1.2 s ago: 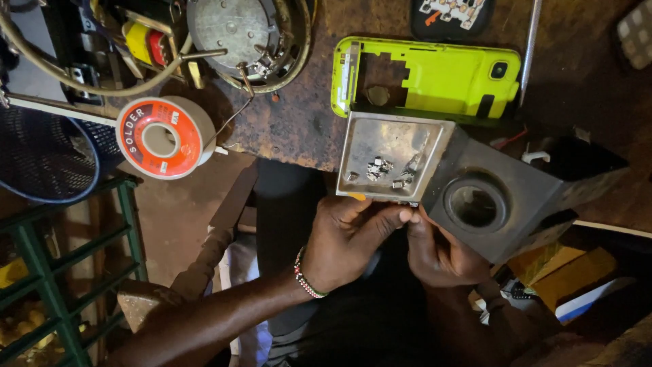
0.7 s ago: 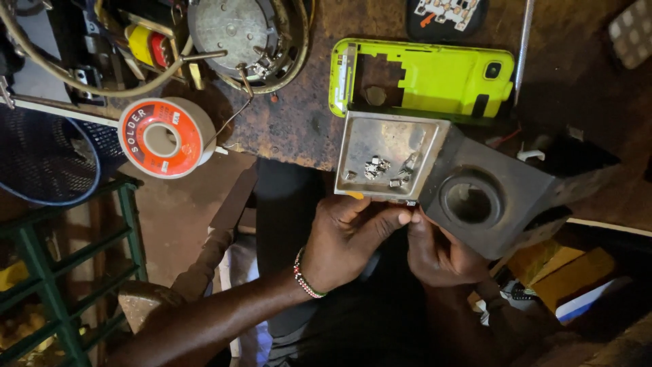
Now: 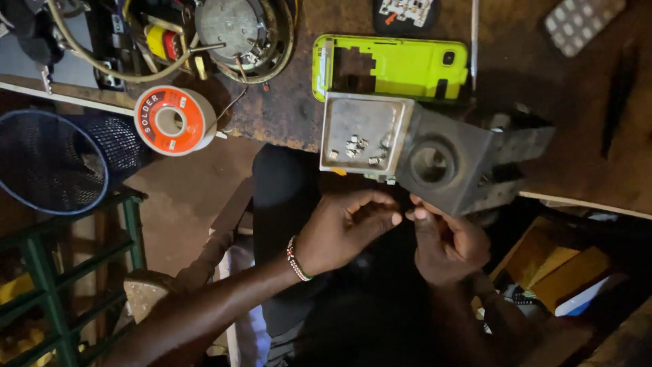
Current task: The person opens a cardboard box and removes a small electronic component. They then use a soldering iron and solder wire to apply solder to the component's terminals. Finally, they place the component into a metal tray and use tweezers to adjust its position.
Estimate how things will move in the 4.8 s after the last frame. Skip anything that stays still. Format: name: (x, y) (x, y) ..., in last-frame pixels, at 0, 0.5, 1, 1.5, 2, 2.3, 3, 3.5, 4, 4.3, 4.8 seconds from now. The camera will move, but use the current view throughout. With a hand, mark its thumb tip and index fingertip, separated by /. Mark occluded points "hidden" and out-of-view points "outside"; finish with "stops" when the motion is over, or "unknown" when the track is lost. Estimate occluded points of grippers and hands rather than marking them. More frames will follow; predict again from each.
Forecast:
hot air gun handpiece with metal nozzle and black hose: hidden hidden outside outside (481, 316) (385, 241) (380, 189) (378, 169) (358, 153) (364, 159) (364, 158)
dark metal tweezers: (616, 102) (616, 102) (616, 102) (616, 102) (616, 102) (616, 102) (610, 99) (530, 195) (435, 217) (419, 210) (411, 197)
left hand: (399, 217)/(396, 205) (416, 249)/(414, 246) (414, 285)/(419, 283) (493, 355)/(497, 337) (461, 313)/(481, 304) (366, 247)/(388, 230) (366, 194)/(382, 165) (367, 176)/(379, 149) (353, 159)/(358, 148) (359, 161)/(365, 148) (357, 158)/(361, 136)
right hand: (421, 210)/(431, 200) outside outside outside outside outside (621, 150)/outside (561, 222)/(564, 200) (471, 242)/(461, 221) (446, 231)/(445, 218) (437, 208)/(437, 196)

